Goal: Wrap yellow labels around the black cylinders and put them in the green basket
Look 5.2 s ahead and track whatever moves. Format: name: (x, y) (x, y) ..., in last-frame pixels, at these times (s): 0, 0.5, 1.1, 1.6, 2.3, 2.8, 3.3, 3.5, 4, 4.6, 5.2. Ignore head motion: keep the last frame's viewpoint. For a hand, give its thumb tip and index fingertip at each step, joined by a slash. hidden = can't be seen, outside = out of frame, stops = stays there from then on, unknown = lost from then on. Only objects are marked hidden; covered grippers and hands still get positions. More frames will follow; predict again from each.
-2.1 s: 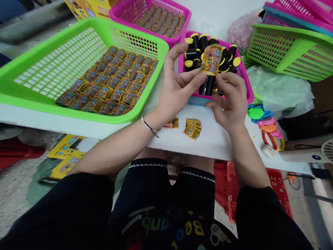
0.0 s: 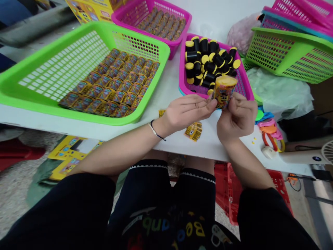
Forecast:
black cylinder with yellow cap: (224, 92) (227, 89) (204, 101) (201, 120) (205, 107) (168, 94) hidden hidden hidden hidden hidden
yellow printed label sleeve: (224, 93) (227, 91) (202, 106) (198, 121) (201, 110) (166, 99) hidden hidden hidden hidden hidden
left hand: (211, 113)/(220, 111) (213, 108)/(215, 85) unknown
right hand: (225, 108)/(221, 104) (228, 103)/(227, 101) (199, 113)/(201, 99) (206, 131)/(209, 118) (197, 119)/(203, 109) (202, 113)/(208, 99) (230, 87)/(226, 82) (220, 74)/(224, 67) (181, 52)/(187, 45) (190, 90)/(187, 79) (202, 97)/(197, 84)

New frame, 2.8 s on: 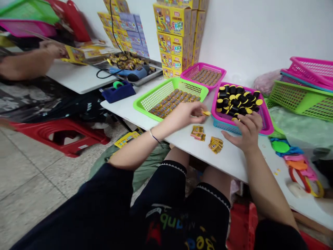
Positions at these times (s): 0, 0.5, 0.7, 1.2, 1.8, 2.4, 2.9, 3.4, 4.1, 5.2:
black cylinder with yellow cap: hidden hidden hidden hidden hidden (228, 114) (247, 108) (252, 118) (243, 123) (235, 119)
yellow printed label sleeve: hidden hidden hidden hidden (218, 144) (218, 142) (223, 132) (230, 127) (229, 122) (226, 119)
left hand: (205, 119)/(205, 113) (182, 121)/(182, 117) (188, 112)/(191, 102) (217, 157)/(223, 152) (214, 151)/(219, 150) (210, 146)/(216, 146) (223, 133)/(230, 120) (229, 129)/(230, 126) (224, 123)/(229, 118) (230, 128)/(219, 98)
right hand: (224, 131)/(230, 122) (249, 116)/(246, 113) (242, 107)/(247, 103) (215, 92)/(220, 88) (218, 115)/(217, 108) (226, 121)/(224, 112) (243, 111)/(250, 101) (251, 123)/(255, 113) (246, 125)/(242, 119) (238, 121)/(237, 118)

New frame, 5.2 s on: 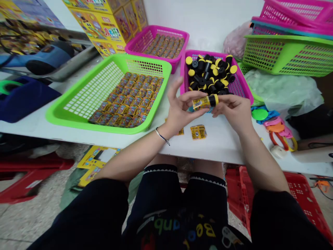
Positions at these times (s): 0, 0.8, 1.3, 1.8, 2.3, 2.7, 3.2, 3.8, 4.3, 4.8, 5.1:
black cylinder with yellow cap: (211, 101) (200, 107) (198, 111) (199, 112) (200, 114) (164, 108) (132, 116) hidden hidden hidden hidden
yellow printed label sleeve: (201, 103) (199, 113) (196, 114) (198, 116) (197, 117) (163, 111) (132, 118) hidden hidden hidden hidden
black cylinder with yellow cap: hidden hidden hidden hidden hidden hidden hidden (216, 75) (228, 89) (233, 96) (225, 96)
yellow printed label sleeve: hidden hidden hidden hidden hidden hidden hidden (199, 129) (212, 120) (212, 105) (208, 102)
left hand: (208, 114)/(182, 73) (208, 112)/(199, 84) (209, 119)/(203, 89) unknown
right hand: (216, 102)/(214, 98) (201, 120)/(202, 100) (199, 122)/(196, 110) (197, 121)/(198, 112) (200, 124)/(199, 115) (210, 115)/(221, 99) (210, 90)/(208, 86) (206, 81)/(209, 69) (225, 94)/(229, 83) (243, 96)/(241, 87) (232, 95)/(233, 89)

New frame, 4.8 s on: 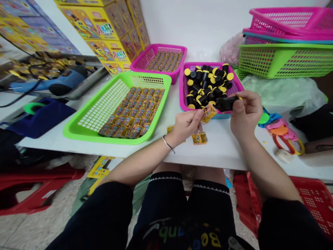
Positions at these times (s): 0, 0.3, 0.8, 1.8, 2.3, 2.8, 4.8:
black cylinder with yellow cap: (228, 104) (221, 104) (223, 103) (218, 110) (207, 109) (203, 113) (199, 136)
yellow printed label sleeve: (209, 113) (206, 110) (206, 109) (207, 114) (202, 113) (202, 117) (195, 138)
left hand: (202, 111)/(199, 129) (197, 109)/(198, 127) (200, 105)/(199, 124) (213, 119)/(214, 106) unknown
right hand: (237, 104)/(236, 95) (227, 103)/(228, 97) (232, 100)/(227, 94) (215, 109)/(217, 104) (210, 115)/(213, 109) (200, 129)/(203, 113) (208, 142)/(196, 143)

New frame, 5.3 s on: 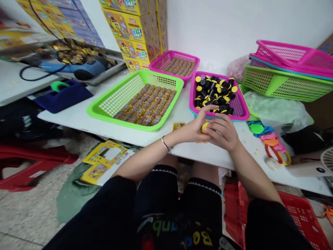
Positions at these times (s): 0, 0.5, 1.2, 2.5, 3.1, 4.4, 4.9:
black cylinder with yellow cap: (206, 128) (198, 138) (138, 113) hidden hidden hidden hidden
yellow printed label sleeve: (203, 130) (195, 140) (138, 115) hidden hidden hidden hidden
black cylinder with yellow cap: hidden hidden hidden (222, 106) (235, 100) (228, 104) (218, 107)
yellow printed label sleeve: hidden hidden hidden (201, 138) (223, 122) (211, 113) (209, 113)
left hand: (214, 140)/(217, 110) (203, 154)/(207, 124) (143, 113)/(142, 112) (199, 149)/(210, 144) (227, 124)/(216, 123) (209, 115)/(204, 118) (210, 112)/(211, 111)
right hand: (206, 135)/(202, 134) (201, 142)/(197, 144) (202, 107)/(204, 101) (218, 109)/(219, 105) (230, 103)/(237, 98) (234, 103)/(229, 103) (218, 111)/(224, 109)

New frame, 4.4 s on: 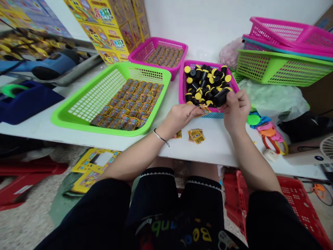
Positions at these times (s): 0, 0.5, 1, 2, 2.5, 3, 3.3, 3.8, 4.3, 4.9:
black cylinder with yellow cap: (222, 97) (212, 101) (207, 105) (200, 110) (197, 115) (198, 115) (198, 114) (109, 106) hidden hidden
yellow printed label sleeve: (204, 108) (202, 108) (197, 108) (199, 114) (195, 117) (196, 118) (196, 117) (109, 110) hidden hidden
left hand: (201, 112)/(197, 114) (202, 107)/(204, 105) (206, 112)/(204, 104) (209, 118)/(203, 95) (206, 121)/(198, 99) (205, 125)/(200, 99) (207, 123)/(202, 101) (130, 113)/(123, 106) (120, 120)/(118, 117) (195, 142)/(202, 140)
right hand: (229, 95)/(224, 95) (212, 105)/(218, 102) (210, 107)/(209, 98) (197, 121)/(197, 107) (195, 123)/(193, 113) (197, 125)/(199, 117) (197, 124)/(197, 117) (214, 100)/(214, 99) (209, 106)/(210, 105) (215, 98)/(220, 91)

